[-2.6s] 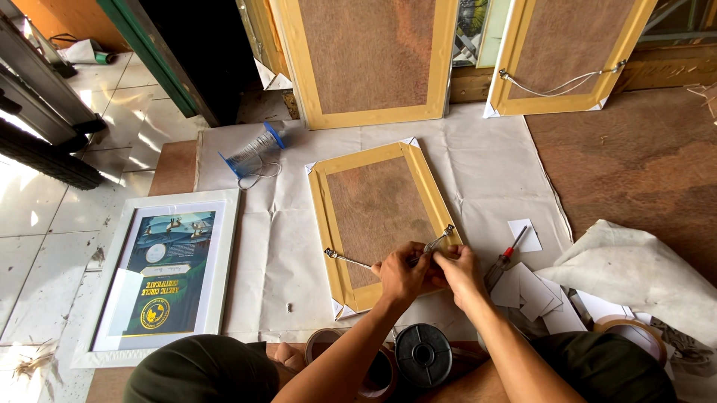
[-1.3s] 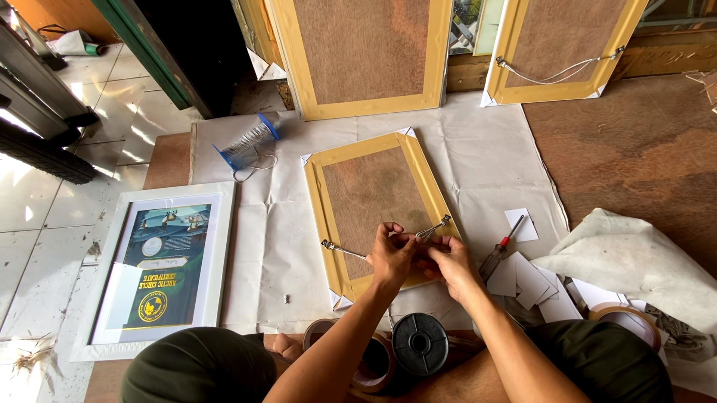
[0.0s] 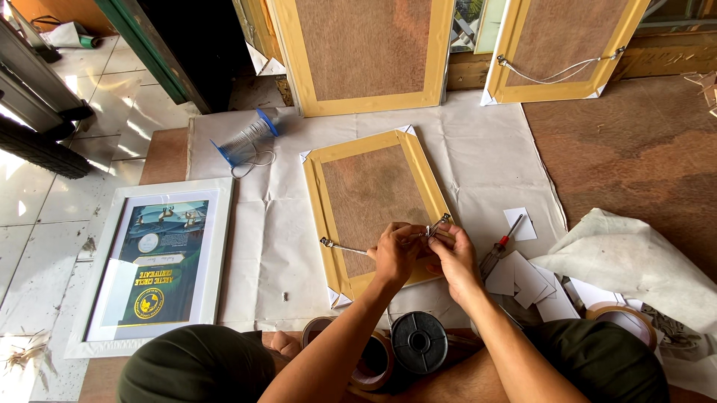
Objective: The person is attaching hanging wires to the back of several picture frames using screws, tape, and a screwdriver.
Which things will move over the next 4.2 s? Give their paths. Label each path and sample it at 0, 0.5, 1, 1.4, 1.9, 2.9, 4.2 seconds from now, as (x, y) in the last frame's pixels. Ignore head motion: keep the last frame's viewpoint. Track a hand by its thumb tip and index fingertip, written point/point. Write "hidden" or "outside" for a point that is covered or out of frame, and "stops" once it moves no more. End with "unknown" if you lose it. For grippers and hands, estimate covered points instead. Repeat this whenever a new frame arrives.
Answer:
white hanging cord: (392, 251) (392, 244) (408, 255) (406, 259) (394, 260) (400, 265) (400, 265)
brown packing tape roll: (370, 360) (370, 360) (370, 360) (370, 360) (370, 360) (369, 334) (417, 230)
left hand: (422, 240)/(424, 230) (431, 234)/(431, 226) (431, 289)/(412, 265) (430, 286)/(413, 278) (403, 289)/(400, 261) (369, 312)/(369, 305) (425, 258)/(421, 253)
right hand: (429, 238)/(437, 227) (434, 242)/(430, 238) (477, 200)/(476, 199) (450, 214)/(448, 217) (433, 257)/(424, 238) (466, 275)/(462, 270) (434, 244)/(434, 217)

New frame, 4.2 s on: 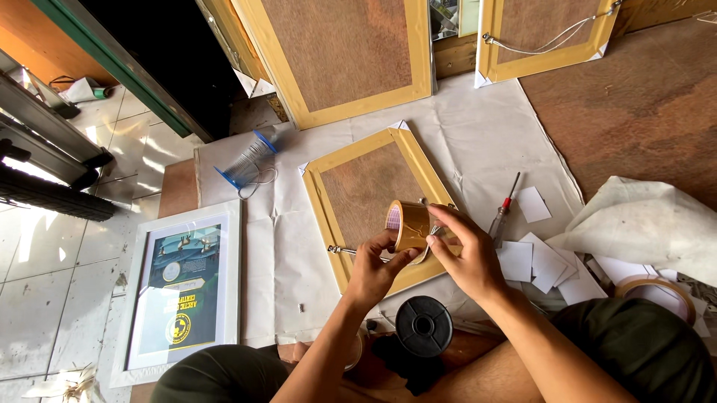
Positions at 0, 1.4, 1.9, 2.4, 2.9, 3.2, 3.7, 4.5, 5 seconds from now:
brown packing tape roll: (408, 225) (401, 236) (399, 241) (407, 268) (396, 262) (389, 260) (386, 256) stops
utility knife with blue end: (468, 276) (468, 276) (468, 276) (468, 276) (468, 276) (468, 276) (472, 281) (462, 352) (462, 352)
left hand: (421, 252)/(416, 248) (416, 261)/(406, 255) (416, 262)/(406, 255) (420, 262)/(394, 231) (410, 243)/(405, 221) (396, 238)/(389, 217) (387, 233)/(381, 214) stops
right hand: (429, 237)/(425, 209) (437, 238)/(438, 218) (430, 249)/(429, 238) (428, 233)/(430, 230) (461, 276)/(458, 270) (462, 312)/(465, 302) (489, 268)/(491, 251) (445, 268)/(459, 252) (466, 270)/(463, 261)

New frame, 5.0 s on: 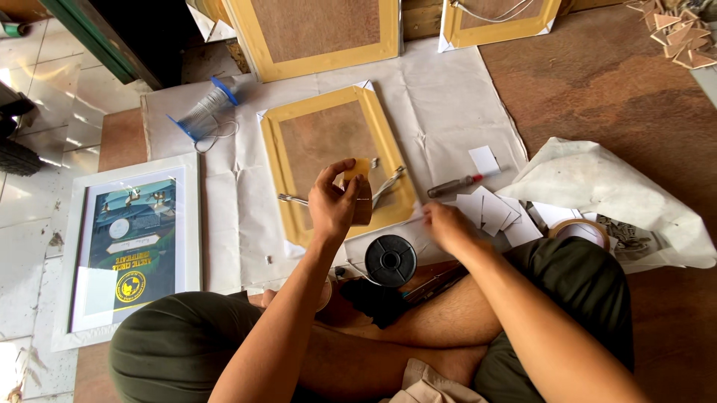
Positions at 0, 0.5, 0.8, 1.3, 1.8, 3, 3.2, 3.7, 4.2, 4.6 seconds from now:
brown packing tape roll: (357, 201) (347, 196) (337, 186) (311, 195) (324, 209) (384, 218) (379, 214) (363, 201) (279, 197) (287, 200)
black spool of white cord: (390, 261) (390, 261) (390, 261) (429, 200) (474, 172) stops
utility knife with blue end: (431, 283) (431, 283) (431, 283) (431, 283) (431, 283) (421, 262) (410, 239) stops
black cloth: (374, 301) (374, 301) (374, 301) (374, 301) (374, 301) (374, 301) (374, 301) (375, 287) (390, 283) (397, 293)
white cloth bag: (611, 194) (611, 194) (607, 198) (590, 203) stops
pile of white paper cards: (497, 215) (506, 210) (512, 202) (523, 205) stops
left hand: (358, 178)/(353, 164) (341, 172)/(336, 159) (330, 161)/(326, 149) (304, 163)/(298, 148) (323, 181)/(318, 165) (391, 190)/(387, 173) (378, 184)/(375, 169) (358, 174)/(349, 154) (252, 166)/(237, 154) (272, 171)/(263, 158)
right hand: (431, 222)/(427, 214) (496, 212)/(487, 189) (527, 188)/(540, 147) (403, 215)/(413, 198) (437, 243)/(457, 219) (451, 271)/(468, 260) (445, 238)/(452, 232) (372, 278)/(368, 271) (452, 202)/(454, 199) (363, 298)/(363, 284)

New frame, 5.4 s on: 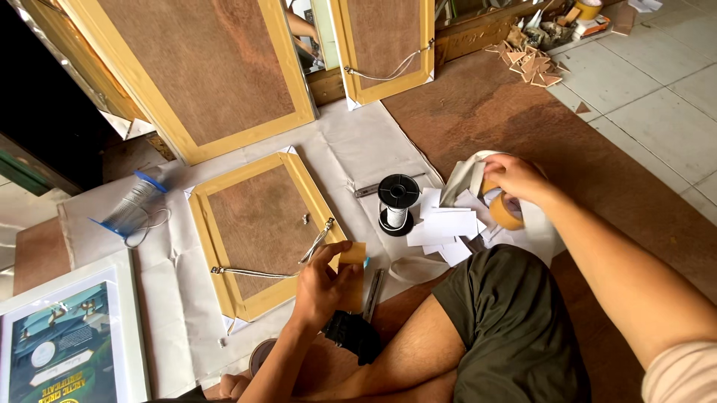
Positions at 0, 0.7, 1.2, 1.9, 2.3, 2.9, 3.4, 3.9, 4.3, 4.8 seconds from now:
brown packing tape roll: (348, 285) (343, 286) (338, 279) (280, 280) (289, 277) (289, 274) (330, 269) (329, 276) (331, 281) (334, 284)
wide brown tape roll with printed core: (510, 209) hidden hidden (548, 243) stops
pile of white paper cards: (446, 226) (440, 230) (438, 243) stops
small cutting blade: hidden hidden hidden hidden hidden hidden hidden (388, 213) (340, 256) (326, 260)
left hand: (355, 269)/(350, 246) (352, 272)/(348, 252) (343, 263)/(336, 242) (263, 257)/(248, 245) (280, 253)/(268, 240) (282, 251)/(271, 237) (324, 255)/(316, 231) (324, 263)/(314, 238) (327, 269)/(318, 243) (330, 273)/(325, 244)
right hand: (485, 178)/(480, 165) (476, 241)/(471, 227) (500, 212)/(505, 208) (422, 209)/(426, 194) (411, 211)/(428, 209) (415, 193)/(423, 185) (431, 205)/(429, 205) (387, 205)/(384, 199) (324, 251)/(324, 254) (325, 254)/(323, 257)

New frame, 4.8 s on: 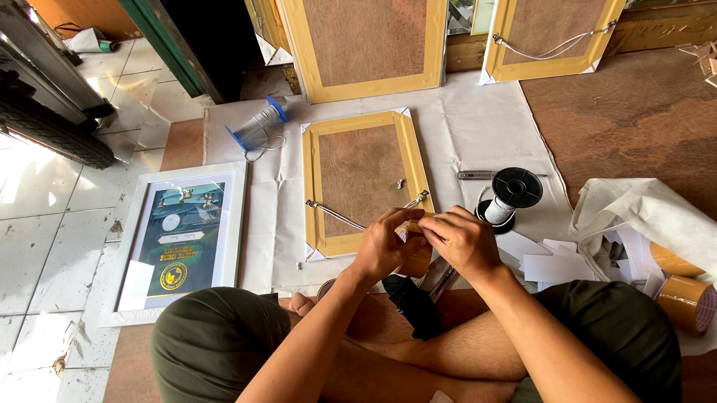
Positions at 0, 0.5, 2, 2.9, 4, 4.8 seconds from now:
white hanging cord: (361, 228) (361, 228) (361, 228) (366, 216) (376, 220) (375, 220)
brown packing tape roll: (413, 255) (410, 253) (419, 269) stops
left hand: (420, 243)/(424, 214) (415, 244)/(420, 215) (431, 243)/(431, 204) (401, 205)/(399, 204) (385, 195)/(386, 199) (382, 189)/(385, 201)
right hand: (424, 224)/(421, 226) (433, 226)/(430, 229) (452, 196)/(433, 213) (407, 180)/(406, 175) (392, 197)/(381, 170) (393, 196)/(387, 165)

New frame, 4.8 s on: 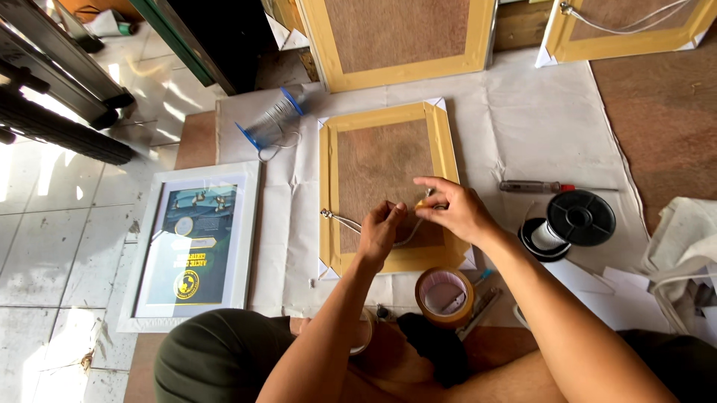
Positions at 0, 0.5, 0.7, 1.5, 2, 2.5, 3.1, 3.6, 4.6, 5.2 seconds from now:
black spool of white cord: (562, 228) (582, 236) (571, 229) stops
left hand: (406, 203)/(409, 217) (411, 211)/(409, 218) (408, 216)/(407, 222) (399, 218)/(403, 229) (397, 218)/(400, 228) (394, 216)/(399, 225) (400, 243)/(395, 228) (395, 226)/(398, 222) (412, 233)/(409, 224) (409, 227)/(412, 227)
right hand: (418, 215)/(413, 177) (525, 270)/(520, 262) (540, 283)/(540, 272) (411, 234)/(418, 229) (413, 218)/(413, 228) (409, 229)/(411, 235) (476, 254)/(500, 262) (436, 222)/(433, 220) (433, 216)/(430, 215) (421, 215)/(421, 213)

